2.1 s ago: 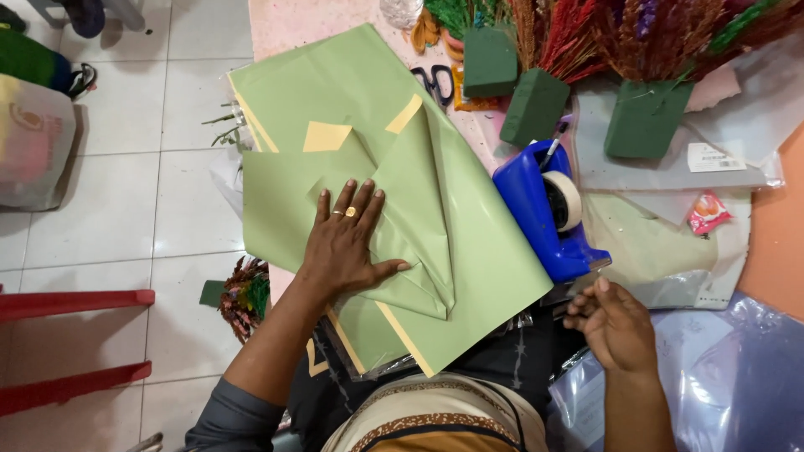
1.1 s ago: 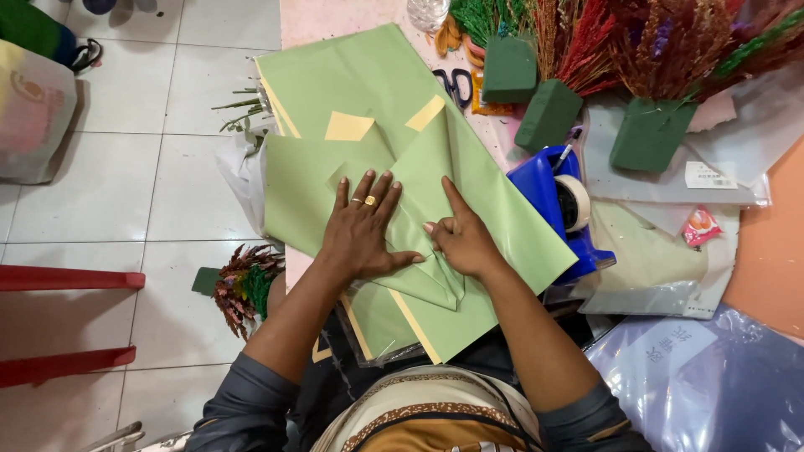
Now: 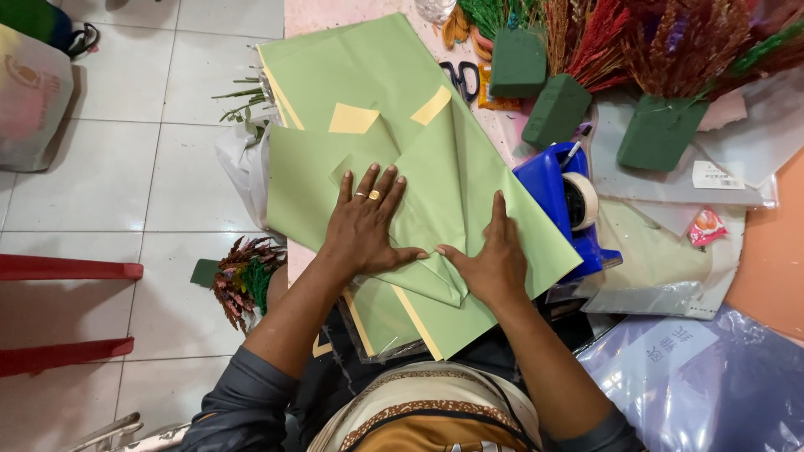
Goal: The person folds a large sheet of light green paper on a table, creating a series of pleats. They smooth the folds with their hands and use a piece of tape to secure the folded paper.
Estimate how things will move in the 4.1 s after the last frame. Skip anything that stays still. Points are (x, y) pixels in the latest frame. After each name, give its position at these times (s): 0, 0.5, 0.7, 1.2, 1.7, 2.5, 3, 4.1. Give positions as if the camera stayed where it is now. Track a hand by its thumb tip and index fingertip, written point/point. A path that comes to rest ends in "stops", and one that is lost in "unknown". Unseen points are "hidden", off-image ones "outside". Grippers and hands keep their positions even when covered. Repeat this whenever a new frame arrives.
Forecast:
piece of clear tape: hidden hidden hidden hidden (607, 258) (593, 282) hidden hidden
left hand: (428, 257)/(403, 181) (428, 257)/(401, 181) (429, 257)/(404, 180) (427, 195)/(423, 163) (429, 200)/(422, 164) (432, 201)/(427, 165) (435, 204)/(428, 168) (436, 209)/(422, 169)
right hand: (440, 247)/(501, 190) (414, 227)/(472, 168) (450, 256)/(493, 203) (609, 238)/(604, 253) (614, 263)/(611, 266) (592, 289)/(594, 281) (438, 131)/(428, 82) (464, 132)/(454, 88)

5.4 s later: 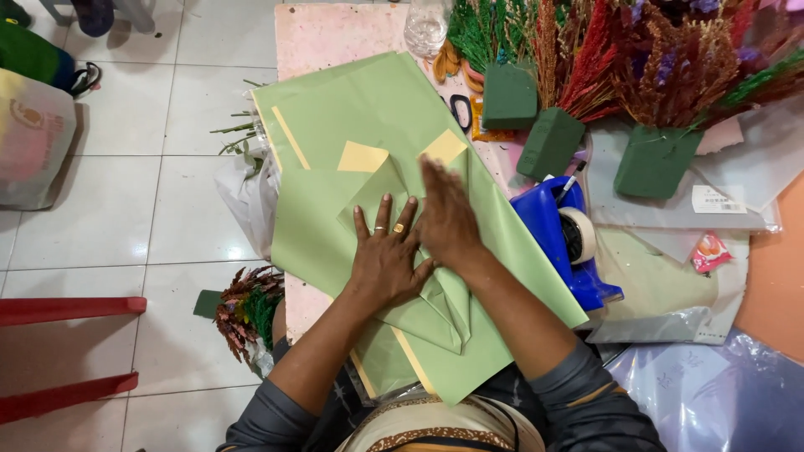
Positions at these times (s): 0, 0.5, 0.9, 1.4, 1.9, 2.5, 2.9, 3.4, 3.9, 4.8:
piece of clear tape: hidden hidden hidden hidden hidden hidden hidden hidden (595, 267) (551, 347)
left hand: (439, 259)/(425, 212) (451, 273)/(409, 204) (453, 273)/(418, 206) (455, 282)/(435, 220) (453, 285)/(435, 220) (453, 288)/(435, 221) (453, 290)/(434, 221) (452, 278)/(435, 221) (444, 279)/(434, 219) (403, 272)/(428, 220)
right hand: (424, 199)/(427, 155) (405, 202)/(429, 161) (409, 193)/(447, 156) (443, 165)/(463, 139) (425, 196)/(401, 177) (413, 201)/(380, 163) (414, 190)/(424, 111) (446, 182)/(459, 125) (598, 269)/(592, 279) (544, 341)/(542, 334)

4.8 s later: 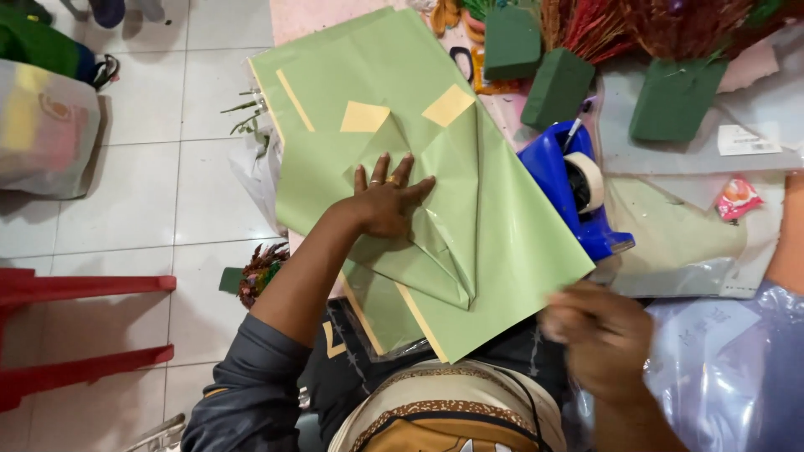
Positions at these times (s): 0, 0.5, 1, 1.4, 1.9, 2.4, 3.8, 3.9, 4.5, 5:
pleated light green paper: (404, 198) (405, 199) (405, 198) (406, 198) (407, 200) (403, 194) (395, 218) stops
piece of clear tape: (553, 295) (422, 208) hidden hidden hidden hidden hidden hidden hidden hidden
left hand: (405, 232)/(430, 180) (400, 222)/(426, 185) (399, 226)/(428, 183) (407, 234)/(430, 183) (403, 234)/(430, 182) (388, 259)/(354, 217) (337, 154)/(315, 137) (341, 148)/(315, 130) (352, 147)/(328, 142) (326, 158)/(300, 137)
right hand: (545, 289)/(544, 283) (418, 228)/(432, 183) (410, 235)/(436, 186) (416, 242)/(448, 197) (429, 274)/(442, 227) (477, 277)/(463, 244) (426, 144)/(433, 136) (426, 145)/(433, 140) (436, 148)/(431, 149) (440, 149)/(436, 150)

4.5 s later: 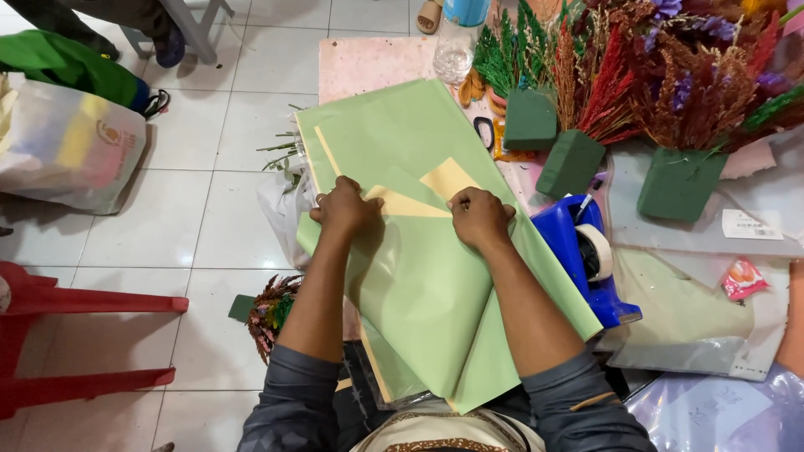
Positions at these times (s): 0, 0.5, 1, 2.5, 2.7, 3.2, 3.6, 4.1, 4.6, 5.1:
pleated light green paper: (417, 269) (412, 270) (408, 268) (411, 272) (413, 271) (409, 259) (415, 268) (430, 262) (400, 215) (407, 288)
left hand: (380, 200)/(358, 193) (355, 208)/(333, 186) (343, 209)/(316, 180) (438, 253)/(415, 217) (426, 248)/(411, 212) (363, 198)/(338, 175) (395, 273)/(383, 244) (375, 321)/(331, 277) (401, 301)/(387, 274) (368, 302)/(317, 261)
right hand: (456, 206)/(452, 206) (460, 207)/(456, 208) (459, 204)/(458, 203) (458, 203)/(450, 194) (460, 203)/(451, 193) (460, 206)/(457, 189) (416, 409)/(401, 341) (504, 331)/(488, 287) (483, 352)/(465, 320) (489, 257)/(489, 241)

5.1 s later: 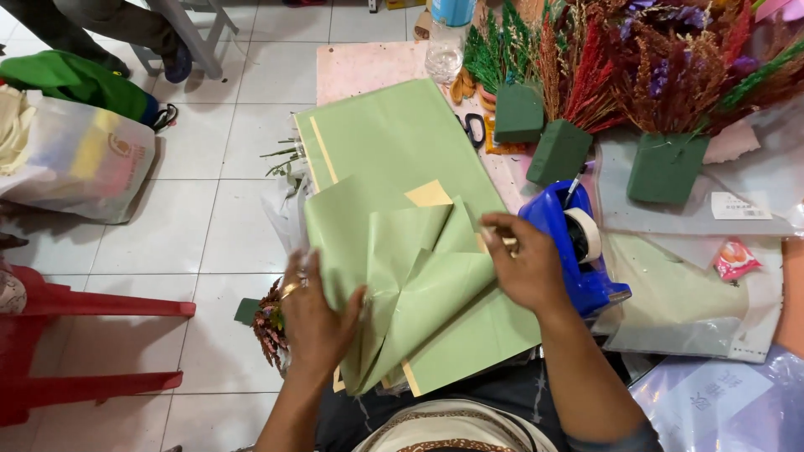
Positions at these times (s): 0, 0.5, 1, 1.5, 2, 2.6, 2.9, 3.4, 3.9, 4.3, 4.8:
pleated light green paper: (402, 274) (394, 273) (389, 275) (394, 272) (391, 268) (386, 260) (389, 263) (389, 263) (390, 263) (391, 260) (395, 259)
left hand: (365, 289)/(315, 250) (439, 270)/(428, 232) (432, 263)/(412, 228) (424, 285)/(399, 245) (397, 289)/(368, 250) (394, 288)/(362, 250) (394, 288)/(362, 249) (391, 286)/(360, 251) (398, 243)/(386, 209) (389, 242)/(372, 213) (406, 258)/(365, 218)
right hand: (480, 241)/(480, 226) (455, 229)/(463, 227) (461, 231)/(463, 237) (466, 228)/(467, 233) (468, 226)/(470, 232) (467, 225)/(469, 224) (421, 286)/(415, 262) (402, 307)/(402, 265) (399, 293)/(406, 246) (397, 278)/(421, 226) (407, 255)/(423, 218)

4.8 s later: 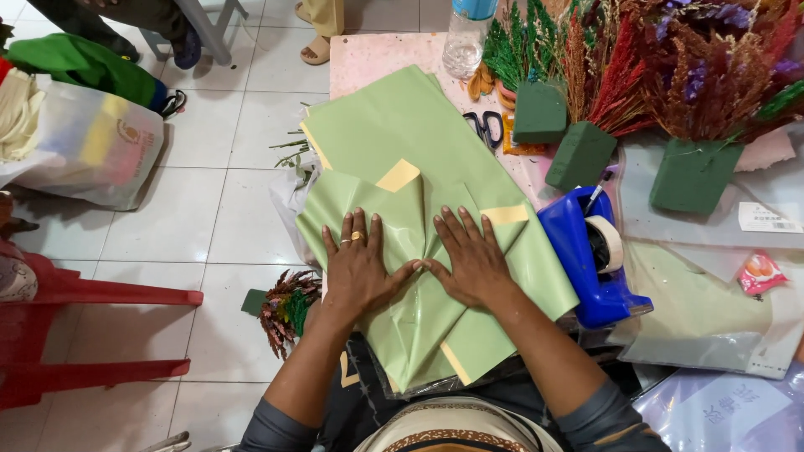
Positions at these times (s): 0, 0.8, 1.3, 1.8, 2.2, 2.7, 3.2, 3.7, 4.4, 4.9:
left hand: (420, 261)/(378, 218) (421, 273)/(369, 221) (400, 244)/(375, 198) (405, 203)/(395, 169) (404, 207)/(391, 171) (410, 259)/(405, 224) (430, 316)/(412, 257) (424, 401)/(440, 333) (430, 359)/(438, 323) (436, 300)/(404, 246)
right hand: (421, 259)/(437, 219) (420, 240)/(438, 207) (403, 242)/(406, 211) (400, 245)/(406, 212) (400, 246)/(410, 211) (412, 240)/(410, 212) (407, 235)/(406, 205) stops

